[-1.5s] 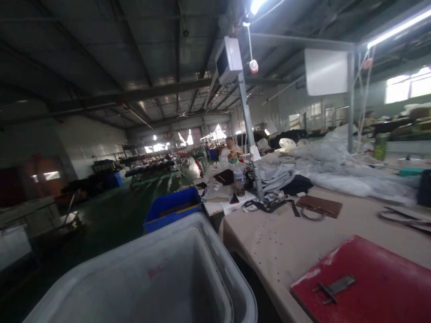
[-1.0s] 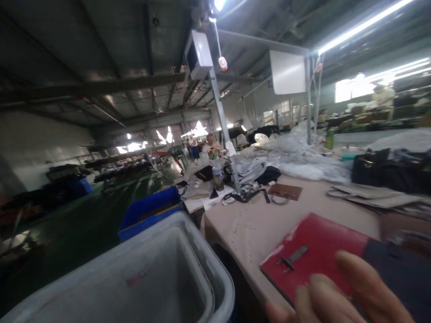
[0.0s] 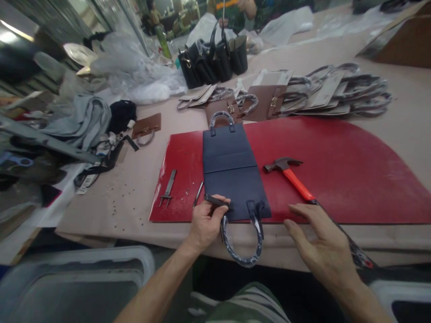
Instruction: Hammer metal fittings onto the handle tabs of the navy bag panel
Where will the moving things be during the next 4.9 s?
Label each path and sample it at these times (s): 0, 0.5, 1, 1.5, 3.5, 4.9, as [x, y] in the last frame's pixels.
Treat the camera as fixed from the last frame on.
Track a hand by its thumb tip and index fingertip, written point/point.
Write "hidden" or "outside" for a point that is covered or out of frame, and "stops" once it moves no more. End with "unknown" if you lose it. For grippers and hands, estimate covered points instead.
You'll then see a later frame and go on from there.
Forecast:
claw hammer with orange and black handle: [310, 199] [310, 199] [310, 199] [310, 199] [392, 202] [303, 196]
dark flat steel punch: [218, 201] [224, 205] [229, 206] [230, 204] [239, 200] [190, 182]
left hand: [224, 205]/[225, 200] [232, 208]/[235, 204] [235, 208]/[237, 204] [235, 207]/[239, 204] [239, 207]/[242, 205] [199, 184]/[197, 182]
right hand: [290, 219]/[289, 209] [261, 201]/[259, 199] [261, 202]/[259, 199] [260, 201]/[259, 199] [338, 226]/[350, 239] [247, 217]/[244, 194]

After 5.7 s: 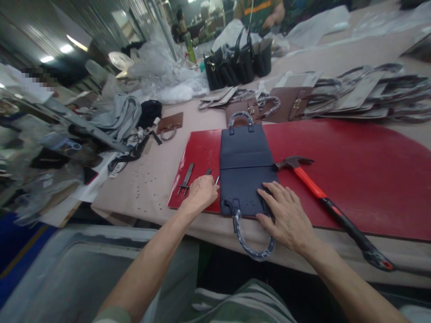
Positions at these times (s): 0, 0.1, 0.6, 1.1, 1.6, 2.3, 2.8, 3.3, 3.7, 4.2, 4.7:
claw hammer with orange and black handle: [322, 197] [322, 197] [322, 197] [322, 197] [322, 197] [339, 196] [329, 234] [336, 220] [317, 197] stops
thin silver hole punch: [216, 182] [217, 181] [244, 186] [245, 192] [249, 194] [252, 197] [252, 197] [254, 198] [251, 198] [225, 180] [213, 186]
left hand: [216, 186]/[213, 190] [215, 185]/[212, 189] [253, 189]/[246, 183] [249, 193]/[249, 193] [249, 197]/[255, 199] [251, 199]/[259, 202] [251, 201]/[259, 201] [252, 201]/[260, 200] [252, 201]/[257, 202] [228, 181]/[230, 182] [207, 180]/[205, 179]
right hand: [260, 211]/[259, 191] [260, 212]/[259, 192] [259, 213]/[259, 191] [259, 214]/[259, 192] [273, 208]/[273, 190] [330, 195]/[329, 211] [341, 236]/[355, 256] [323, 230]/[338, 238] [307, 197]/[307, 195] [270, 206]/[265, 191] [270, 204]/[265, 190]

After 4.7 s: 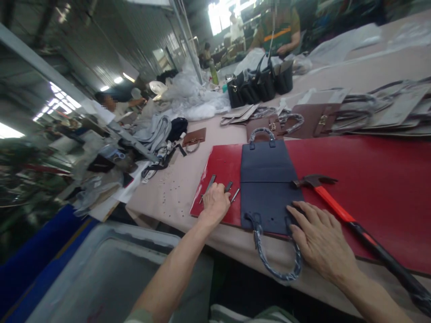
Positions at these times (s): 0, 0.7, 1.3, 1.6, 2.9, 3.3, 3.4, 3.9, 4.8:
claw hammer with orange and black handle: [350, 221] [350, 221] [350, 221] [350, 221] [354, 226] [348, 236] [347, 233] [405, 250] [370, 225]
dark flat steel punch: [226, 190] [228, 191] [265, 204] [261, 206] [272, 216] [275, 216] stops
left hand: [227, 193]/[225, 191] [234, 192]/[229, 191] [275, 208]/[272, 203] [266, 210]/[267, 206] [275, 221]/[279, 218] stops
right hand: [294, 223]/[288, 208] [293, 222]/[288, 208] [293, 225]/[287, 209] [293, 225]/[286, 208] [345, 226]/[346, 216] [338, 234]/[341, 233] [334, 224]/[334, 230] [395, 264]/[418, 287] [363, 223]/[364, 232]

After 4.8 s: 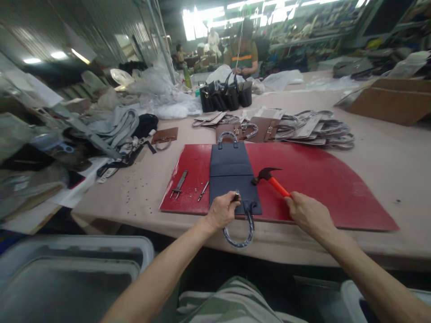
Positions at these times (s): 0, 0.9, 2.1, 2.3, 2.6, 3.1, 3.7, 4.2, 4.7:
claw hammer with orange and black handle: [291, 197] [294, 202] [286, 204] [285, 191] [271, 193] [271, 198] [296, 209] stops
dark flat steel punch: [236, 198] [221, 192] [229, 198] [229, 199] [230, 198] [230, 199] [229, 199] [193, 182] [189, 185]
left hand: [236, 201]/[239, 201] [224, 196]/[226, 194] [230, 201]/[233, 199] [230, 201]/[233, 199] [230, 201]/[234, 199] [230, 201]/[233, 199] [230, 203]/[234, 200] [200, 183]/[198, 182] [194, 187]/[192, 185]
right hand: [288, 196]/[288, 203] [244, 210]/[243, 196] [277, 202]/[282, 205] [277, 185]/[279, 196] [267, 195]/[278, 206] [272, 201]/[278, 207] [262, 205]/[256, 199] [257, 204]/[249, 201] [252, 207]/[249, 202]

